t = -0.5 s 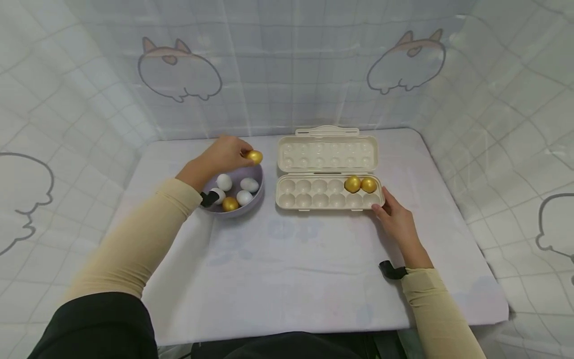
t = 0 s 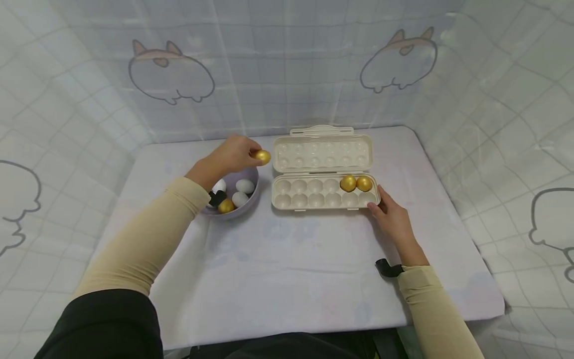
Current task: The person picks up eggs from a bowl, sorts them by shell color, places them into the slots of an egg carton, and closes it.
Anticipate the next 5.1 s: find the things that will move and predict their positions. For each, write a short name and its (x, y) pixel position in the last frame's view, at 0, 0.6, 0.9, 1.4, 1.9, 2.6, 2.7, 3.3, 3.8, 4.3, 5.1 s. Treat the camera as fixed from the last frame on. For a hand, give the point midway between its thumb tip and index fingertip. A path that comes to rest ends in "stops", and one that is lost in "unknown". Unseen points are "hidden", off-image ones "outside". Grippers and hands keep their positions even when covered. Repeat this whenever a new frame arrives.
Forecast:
golden egg: (262, 157) (275, 156) (282, 156) (291, 157) (300, 160) (315, 167) (317, 169) (328, 176) (331, 182) stops
left hand: (253, 162) (266, 161) (272, 160) (282, 160) (291, 163) (305, 171) (307, 172) (319, 177) (323, 183) (326, 185) (314, 176)

